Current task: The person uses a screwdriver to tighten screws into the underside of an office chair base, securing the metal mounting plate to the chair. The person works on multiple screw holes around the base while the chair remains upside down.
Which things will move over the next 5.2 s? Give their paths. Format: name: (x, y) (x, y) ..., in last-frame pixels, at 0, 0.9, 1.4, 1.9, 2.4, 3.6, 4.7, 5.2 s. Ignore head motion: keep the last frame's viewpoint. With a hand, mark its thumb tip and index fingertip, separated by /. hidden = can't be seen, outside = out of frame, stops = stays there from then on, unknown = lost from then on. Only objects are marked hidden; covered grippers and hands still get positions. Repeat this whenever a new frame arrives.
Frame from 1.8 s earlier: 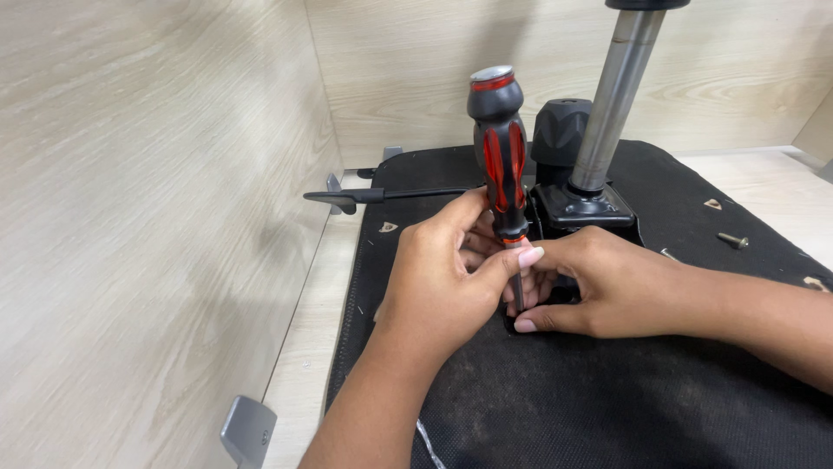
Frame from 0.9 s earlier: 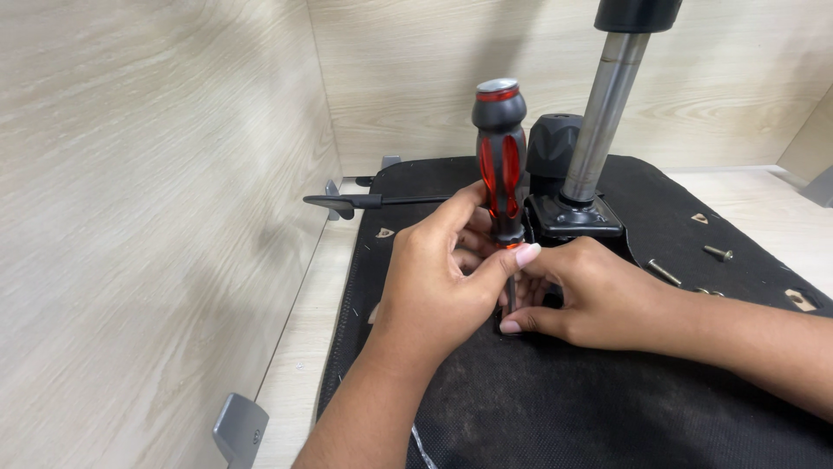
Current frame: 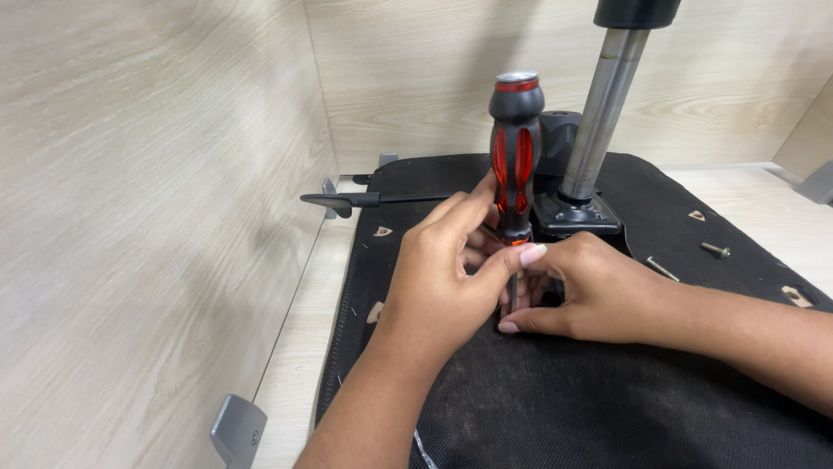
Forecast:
red and black screwdriver: (514, 198) (504, 206) (511, 198) (531, 201) (520, 193) (523, 197) (568, 208) (412, 170)
left hand: (537, 247)/(506, 162) (558, 179)/(542, 163) (542, 112)/(535, 144) (572, 117)/(563, 168) (554, 92)/(561, 134) (490, 111)/(547, 193) (540, 137)/(582, 240) (352, 136)/(433, 155)
right hand: (507, 329)/(504, 304) (522, 272)/(500, 241) (513, 272)/(502, 255) (517, 292)/(504, 282) (513, 275)/(504, 265) (517, 290)/(515, 283) (527, 334)/(531, 313) (516, 330)/(519, 308)

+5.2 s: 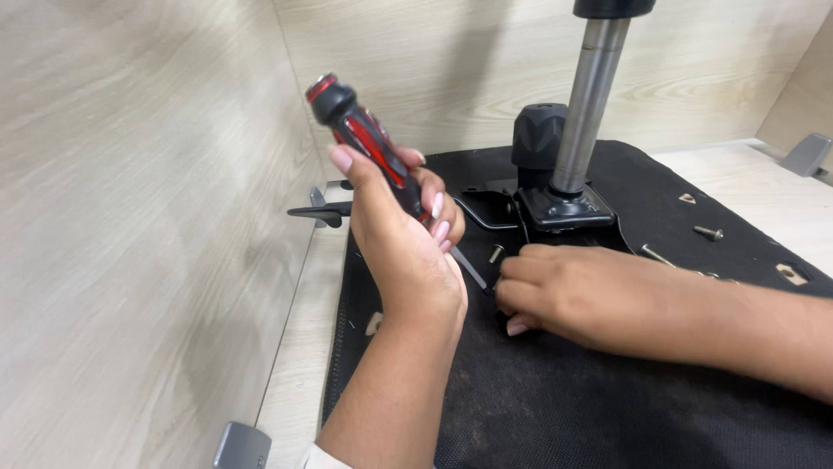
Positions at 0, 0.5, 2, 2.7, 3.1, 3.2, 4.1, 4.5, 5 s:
red and black screwdriver: (397, 182) (408, 194) (512, 194) (514, 195) (514, 197) (517, 197) (509, 194) (534, 192) (528, 203)
left hand: (332, 153)/(418, 165) (339, 156)/(422, 166) (516, 142)/(538, 204) (532, 151)/(545, 205) (524, 147)/(537, 162) (525, 155)/(543, 163) (527, 169)/(489, 101) (538, 154)/(535, 88) (489, 145)/(563, 189)
right hand: (515, 334)/(516, 311) (541, 329)/(504, 325) (517, 323)/(507, 301) (521, 324)/(514, 305) (517, 324)/(512, 292) (520, 324)/(511, 287) (526, 300)/(522, 281) (527, 298)/(524, 281) (517, 308)/(517, 292)

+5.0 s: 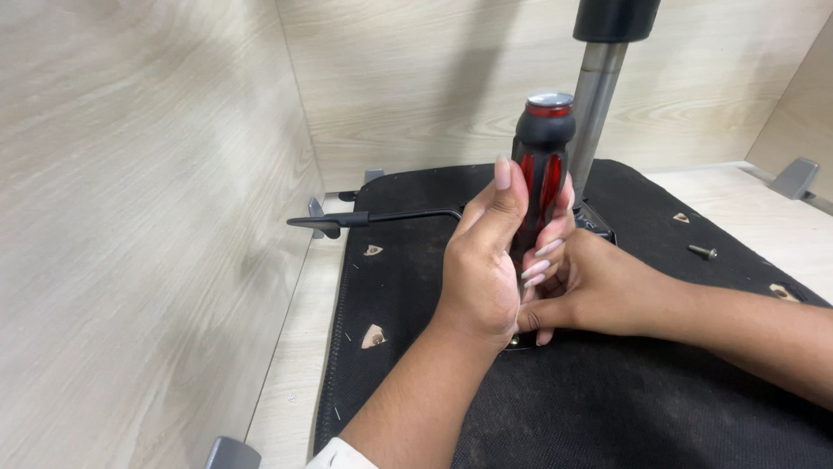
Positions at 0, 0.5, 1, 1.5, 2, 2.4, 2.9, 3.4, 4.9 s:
red and black screwdriver: (531, 215) (510, 209) (529, 209) (550, 217) (555, 203) (572, 208) (598, 224) (596, 221) (607, 244)
left hand: (494, 158)/(565, 202) (521, 164)/(547, 169) (509, 164)/(563, 181) (520, 173)/(577, 222) (442, 165)/(482, 204) (543, 231)/(547, 255) (559, 295)/(552, 283) (551, 307)/(539, 289) (517, 260)/(504, 262)
right hand: (516, 319)/(516, 304) (508, 317)/(496, 303) (519, 322)/(512, 307) (561, 298)/(499, 204) (547, 216)/(531, 160) (597, 144)/(567, 121) (622, 229)/(603, 202) (611, 214)/(595, 189) (632, 271)/(605, 240)

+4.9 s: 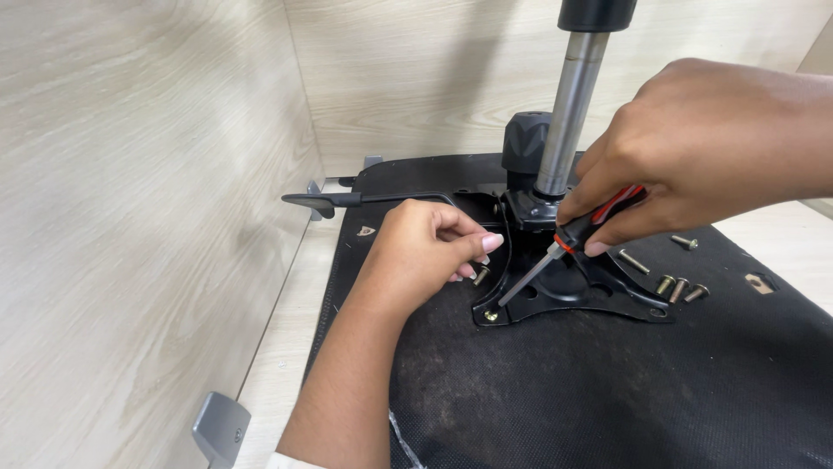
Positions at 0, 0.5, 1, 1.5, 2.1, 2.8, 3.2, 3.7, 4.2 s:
red and black screwdriver: (583, 227) (585, 239) (585, 253) (584, 250) (569, 230) (553, 232) (549, 238) (552, 224) (546, 242)
left hand: (498, 239)/(487, 242) (478, 238)/(465, 243) (482, 238)/(466, 243) (455, 213)/(447, 219) (445, 212)/(436, 220) (445, 209)/(438, 220) (444, 209)/(437, 220) (446, 225)/(436, 234) (445, 213)/(438, 223)
right hand: (603, 252)/(583, 223) (606, 261)/(613, 227) (641, 247)/(592, 237) (633, 264)/(583, 248) (617, 235)/(592, 217) (579, 235)/(544, 219) (587, 250)/(577, 223) (571, 223)/(543, 224) (567, 248)/(558, 238)

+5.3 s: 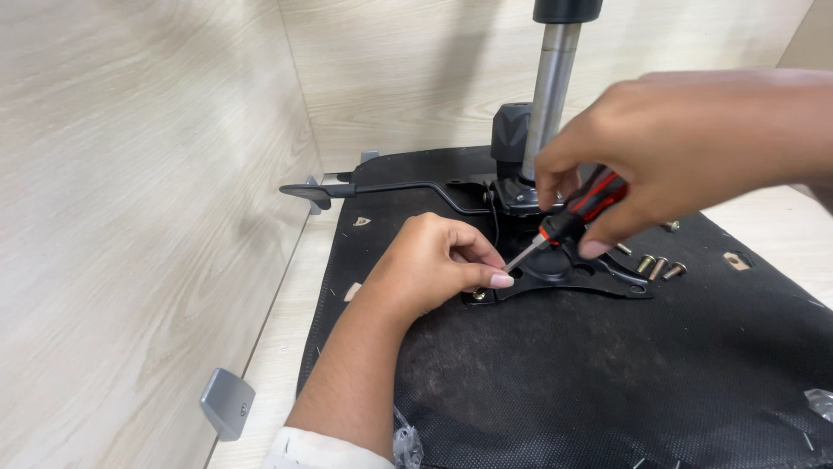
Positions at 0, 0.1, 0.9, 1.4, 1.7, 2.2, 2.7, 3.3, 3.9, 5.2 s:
red and black screwdriver: (561, 225) (563, 227) (560, 228) (574, 213) (556, 227) (524, 259) (523, 267) (522, 268) (519, 270) (517, 274)
brass screw: (474, 261) (474, 261) (474, 261) (475, 261) (426, 235) hidden hidden hidden (361, 221) hidden
left hand: (506, 287)/(500, 270) (508, 286)/(502, 270) (456, 233)/(447, 231) (476, 274)/(473, 257) (430, 245)/(421, 233) (370, 216)/(367, 202) (370, 209)/(365, 205) (368, 218)/(368, 214) (363, 228)/(358, 217) (358, 217)/(376, 199)
right hand: (581, 251)/(565, 199) (608, 228)/(573, 200) (588, 235)/(592, 207) (594, 208)/(600, 198) (570, 221)/(572, 216) (537, 262)/(526, 251) (538, 271)/(529, 257) (542, 271)/(525, 261) (539, 275)/(523, 264) (537, 279)/(519, 266)

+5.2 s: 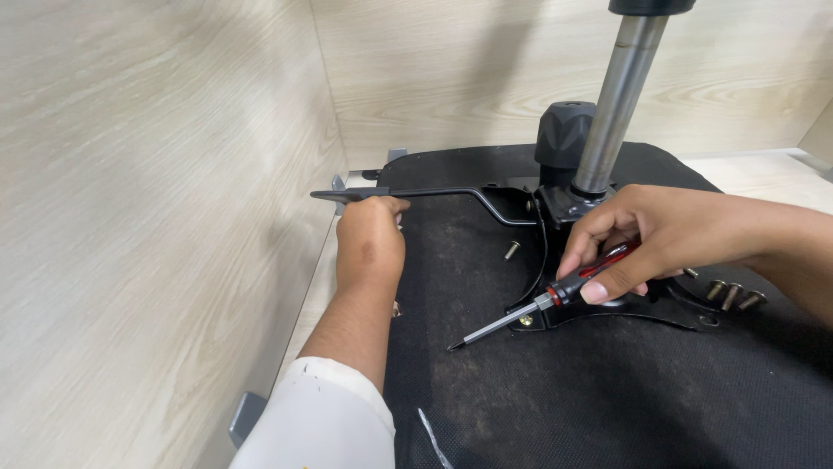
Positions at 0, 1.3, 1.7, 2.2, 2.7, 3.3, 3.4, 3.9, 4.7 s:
left hand: (386, 221)/(404, 201) (399, 212)/(392, 202) (401, 216)/(386, 207) (407, 216)/(392, 221) (397, 226)/(399, 227) (402, 219)/(393, 224) (401, 219)/(394, 224) (388, 220)/(392, 222) (393, 215)/(390, 212)

